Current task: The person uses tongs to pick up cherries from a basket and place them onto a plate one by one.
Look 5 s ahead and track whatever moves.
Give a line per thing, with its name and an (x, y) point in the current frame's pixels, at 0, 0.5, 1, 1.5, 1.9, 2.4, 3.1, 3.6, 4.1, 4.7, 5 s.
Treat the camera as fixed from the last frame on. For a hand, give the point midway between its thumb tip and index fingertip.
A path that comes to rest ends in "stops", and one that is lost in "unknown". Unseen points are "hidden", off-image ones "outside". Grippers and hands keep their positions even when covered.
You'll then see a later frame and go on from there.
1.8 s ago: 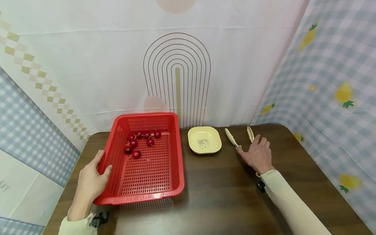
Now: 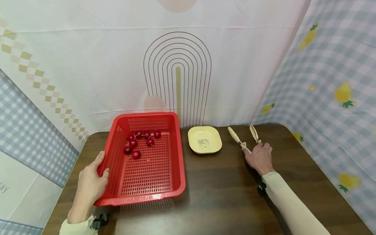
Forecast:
cream-tipped kitchen tongs: (251, 145) (253, 145) (254, 144) (253, 141) (253, 142) (252, 141) (248, 138) (243, 136) (239, 135) (229, 133) (226, 131)
right hand: (253, 148) (256, 147) (255, 145) (255, 140) (253, 140) (253, 140) (249, 137) (243, 137) (240, 136) (230, 132) (225, 129)

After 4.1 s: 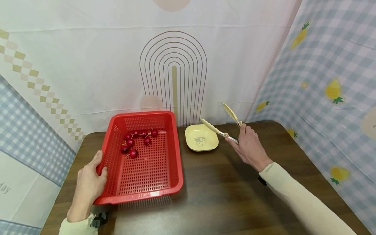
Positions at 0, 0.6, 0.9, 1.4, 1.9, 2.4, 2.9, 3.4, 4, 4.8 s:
cream-tipped kitchen tongs: (235, 133) (225, 130) (222, 128) (216, 128) (208, 126) (198, 124) (193, 124) (186, 125) (173, 129) (164, 135)
right hand: (236, 134) (226, 129) (221, 127) (216, 128) (208, 126) (200, 124) (194, 124) (187, 126) (176, 131) (168, 138)

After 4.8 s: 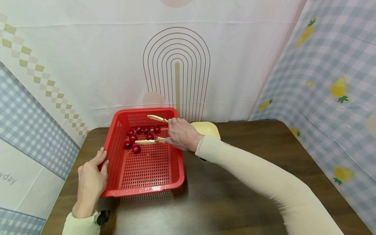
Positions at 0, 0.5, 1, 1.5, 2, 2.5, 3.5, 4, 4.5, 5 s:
cream-tipped kitchen tongs: (166, 131) (160, 136) (157, 140) (155, 142) (154, 143) (155, 143) (156, 140) (161, 136) (166, 133) (173, 130)
red cherry: (136, 149) (136, 149) (136, 149) (136, 149) (136, 149) (137, 147) (138, 144) (141, 139) (144, 135) (149, 130)
right hand: (170, 135) (164, 140) (161, 144) (161, 147) (159, 148) (160, 145) (164, 143) (167, 139) (171, 135) (177, 132)

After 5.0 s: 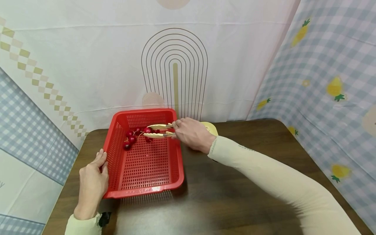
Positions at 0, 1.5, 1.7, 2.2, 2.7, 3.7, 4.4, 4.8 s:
cream-tipped kitchen tongs: (172, 130) (195, 122) (200, 121) (207, 122) (212, 126) (213, 132) (213, 132) (210, 129)
red cherry: (147, 131) (174, 117) (178, 116) (187, 115) (192, 119) (194, 126) (195, 127) (198, 135)
right hand: (176, 132) (201, 126) (205, 127) (213, 127) (216, 131) (216, 137) (215, 136) (213, 134)

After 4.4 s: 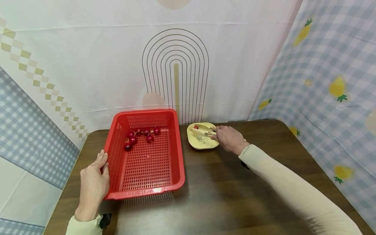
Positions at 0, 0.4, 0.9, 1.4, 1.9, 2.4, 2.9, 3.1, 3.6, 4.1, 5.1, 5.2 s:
cream-tipped kitchen tongs: (214, 133) (211, 130) (207, 125) (203, 120) (197, 118) (187, 120) (179, 123) (177, 124) (172, 127) (166, 132) (161, 136) (161, 136)
red cherry: (196, 127) (199, 136) stops
right hand: (217, 136) (214, 135) (211, 130) (208, 126) (200, 123) (192, 126) (184, 129) (181, 131) (177, 133) (171, 138) (166, 141) (166, 141)

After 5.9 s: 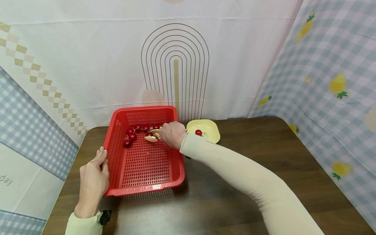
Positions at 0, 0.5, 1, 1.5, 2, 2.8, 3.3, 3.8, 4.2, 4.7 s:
cream-tipped kitchen tongs: (161, 133) (165, 129) (169, 127) (174, 125) (182, 122) (191, 118) (198, 117) (205, 117) (209, 120) (212, 125)
red cherry: (150, 134) (151, 131) (153, 128) (155, 126) (161, 121) (169, 117) (176, 114) (183, 112) (189, 115) (192, 119)
right hand: (168, 137) (170, 135) (175, 132) (180, 130) (187, 128) (196, 125) (203, 124) (209, 125) (214, 127) (216, 132)

